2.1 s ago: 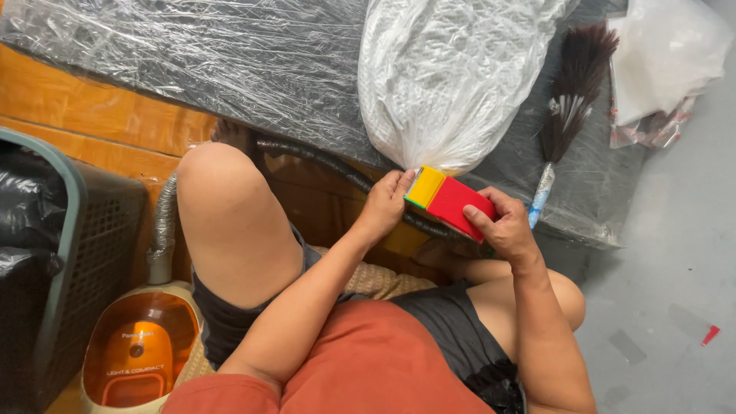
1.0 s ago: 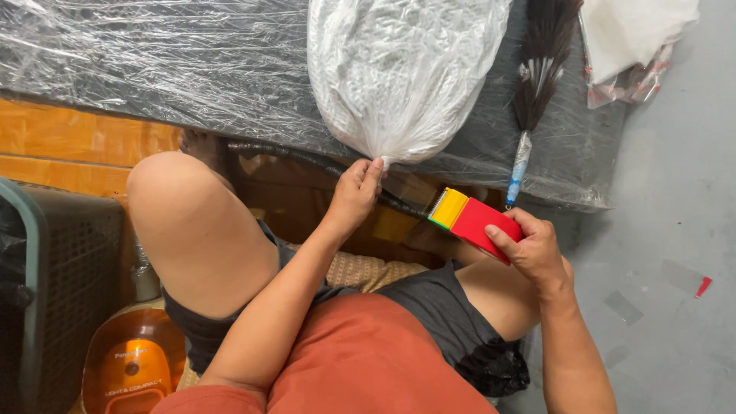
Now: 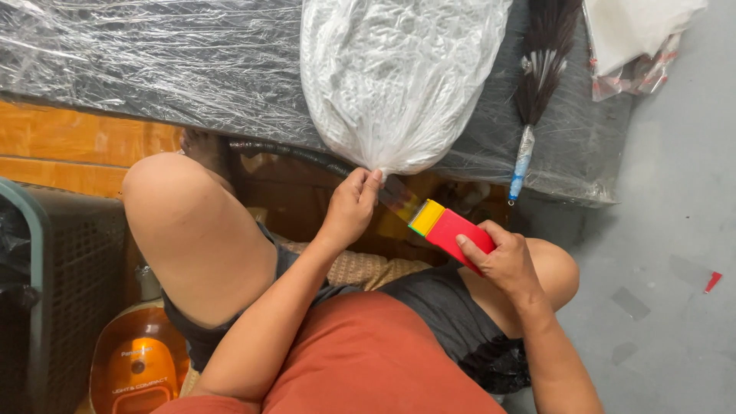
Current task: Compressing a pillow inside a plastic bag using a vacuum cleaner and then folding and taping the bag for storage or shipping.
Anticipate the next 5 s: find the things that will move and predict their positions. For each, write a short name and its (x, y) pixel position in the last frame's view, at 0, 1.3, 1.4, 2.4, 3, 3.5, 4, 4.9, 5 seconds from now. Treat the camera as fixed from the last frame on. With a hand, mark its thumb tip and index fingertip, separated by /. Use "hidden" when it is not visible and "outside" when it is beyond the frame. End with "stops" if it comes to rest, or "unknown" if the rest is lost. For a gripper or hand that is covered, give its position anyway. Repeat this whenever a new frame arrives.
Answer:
white pillow in clear plastic bag: (400, 71) (403, 51) (403, 52) (397, 59) (403, 63) (394, 52) (401, 48) (397, 49) (396, 55)
red and yellow tape dispenser: (451, 232) (580, 133) (573, 134) stops
strip of clear tape: (397, 195) (402, 194) (397, 191) (391, 188) (374, 182) (338, 183) (386, 187) (365, 193) (386, 197)
left hand: (378, 173)/(382, 190) (371, 170)/(373, 186) (371, 168)/(374, 185) (365, 164)/(373, 180) (364, 174)/(370, 193) (361, 179)/(364, 192) (361, 179)/(361, 191) (370, 195)/(378, 183) (379, 194)/(383, 186)
right hand: (461, 242)/(473, 241) (572, 153)/(584, 148) (566, 156)/(578, 148) (409, 194)/(403, 188) (362, 182)/(359, 174) (346, 180)/(315, 164) (406, 192)/(424, 206) (355, 204)/(353, 197) (387, 201)/(391, 195)

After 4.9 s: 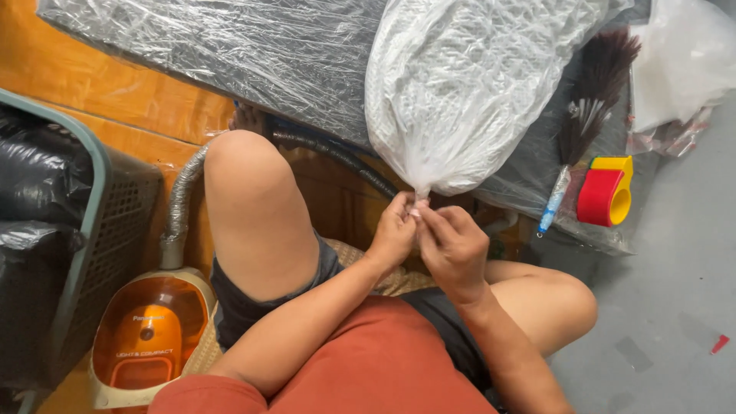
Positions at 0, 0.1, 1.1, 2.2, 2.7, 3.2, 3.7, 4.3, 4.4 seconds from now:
white pillow in clear plastic bag: (471, 80) (471, 87) (468, 98) (458, 102) stops
strip of clear tape: (420, 207) (438, 214) (454, 219) stops
left hand: (418, 209)/(427, 199) (428, 210)/(432, 203) (447, 220)/(439, 215) (441, 216)/(438, 213) (442, 216)/(436, 209) stops
right hand: (417, 215)/(418, 208) (445, 218)/(449, 213) (465, 228)/(461, 221) (470, 223)/(466, 217) (468, 226)/(486, 207) (470, 225)/(469, 217) (455, 229)/(453, 223) (457, 215)/(450, 236) (467, 220)/(453, 222)

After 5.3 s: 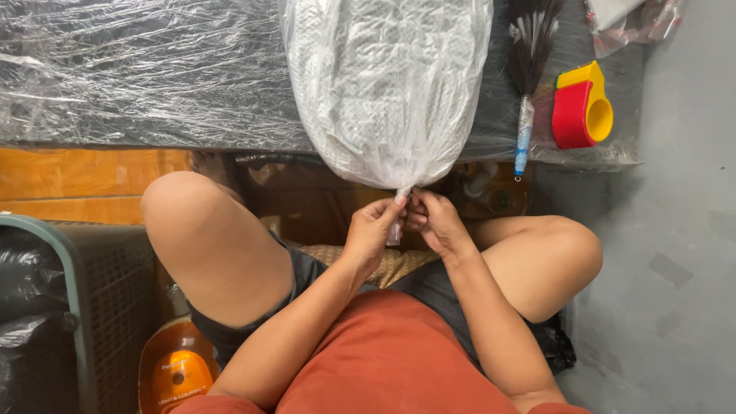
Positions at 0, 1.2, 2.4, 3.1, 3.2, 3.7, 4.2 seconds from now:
white pillow in clear plastic bag: (389, 78) (391, 19) (383, 44) (389, 16) (392, 17) (430, 40) (435, 35)
left hand: (401, 198)/(403, 207) (392, 202)/(401, 207) (389, 194)/(379, 186) (393, 205)/(389, 196) (392, 208)/(392, 200) (444, 192)/(456, 176) (481, 189)/(478, 110)
right hand: (415, 189)/(416, 205) (384, 183)/(389, 190) (400, 193)/(393, 165) (395, 188)/(390, 166) (397, 187)/(393, 168) (445, 188)/(466, 169) (486, 172)/(517, 152)

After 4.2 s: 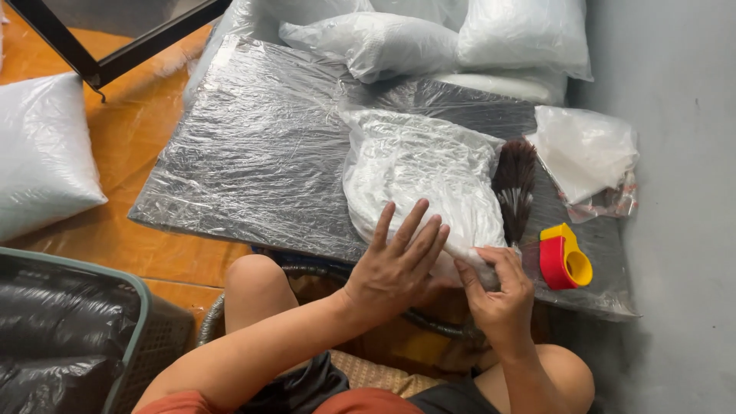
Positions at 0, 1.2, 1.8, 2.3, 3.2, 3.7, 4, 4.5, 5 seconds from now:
white pillow in clear plastic bag: (423, 190) (407, 166) (405, 160) (410, 164) (409, 165) (408, 183) (411, 176) (415, 169) (418, 163)
left hand: (454, 276)/(445, 226) (405, 238)/(389, 212) (413, 230)/(402, 202) (425, 193)/(404, 191) (418, 170)/(394, 182) (422, 190)/(397, 202) (441, 223)/(423, 180) (441, 191)/(410, 166) (438, 164)/(407, 162)
right hand: (459, 268)/(475, 255) (394, 234)/(411, 185) (404, 236)/(413, 206) (417, 213)/(422, 199) (418, 236)/(429, 174) (425, 257)/(434, 202) (434, 246)/(441, 199) (440, 211)/(443, 179) (435, 183)/(439, 159)

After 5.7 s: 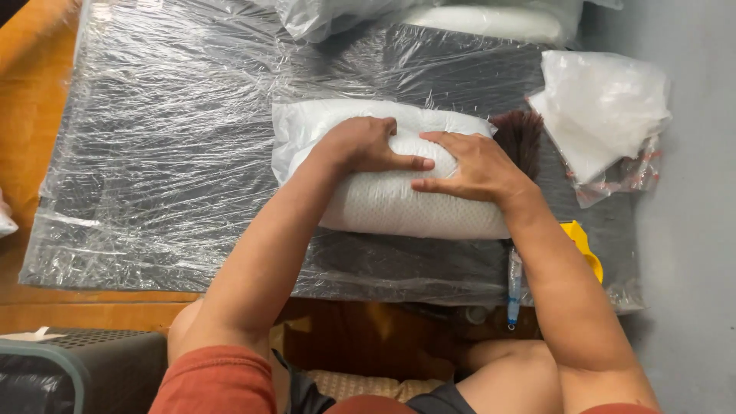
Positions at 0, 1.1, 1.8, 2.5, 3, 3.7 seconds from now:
white pillow in clear plastic bag: (393, 170) (396, 256) (392, 224) (394, 237) (404, 264) (404, 267)
left hand: (428, 166)/(390, 144) (428, 254)/(387, 228) (418, 180)/(382, 179) (427, 211)/(391, 158) (430, 313)/(404, 256) (432, 315)/(407, 257)
right hand: (414, 186)/(422, 136) (425, 274)/(427, 227) (415, 175)/(417, 168) (427, 198)/(434, 197) (422, 305)/(439, 259) (424, 308)/(442, 259)

